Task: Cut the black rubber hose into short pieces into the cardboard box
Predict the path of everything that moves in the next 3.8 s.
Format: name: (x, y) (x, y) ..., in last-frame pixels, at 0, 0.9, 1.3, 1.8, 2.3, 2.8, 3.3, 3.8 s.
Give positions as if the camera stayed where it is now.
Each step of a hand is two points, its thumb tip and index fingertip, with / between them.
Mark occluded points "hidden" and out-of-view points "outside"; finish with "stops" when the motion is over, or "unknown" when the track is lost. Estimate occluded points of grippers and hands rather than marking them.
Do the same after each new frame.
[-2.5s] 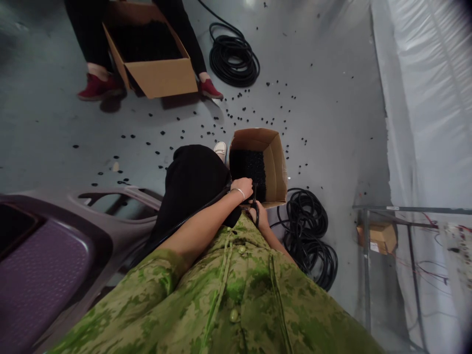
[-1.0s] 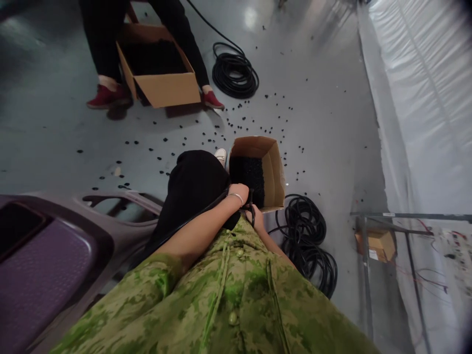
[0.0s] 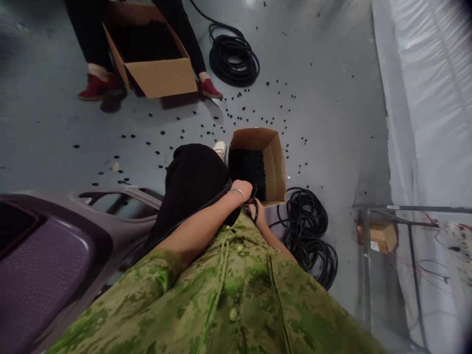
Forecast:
left hand: (248, 197)/(247, 192) (245, 191)/(244, 190) (249, 187)/(247, 185) stops

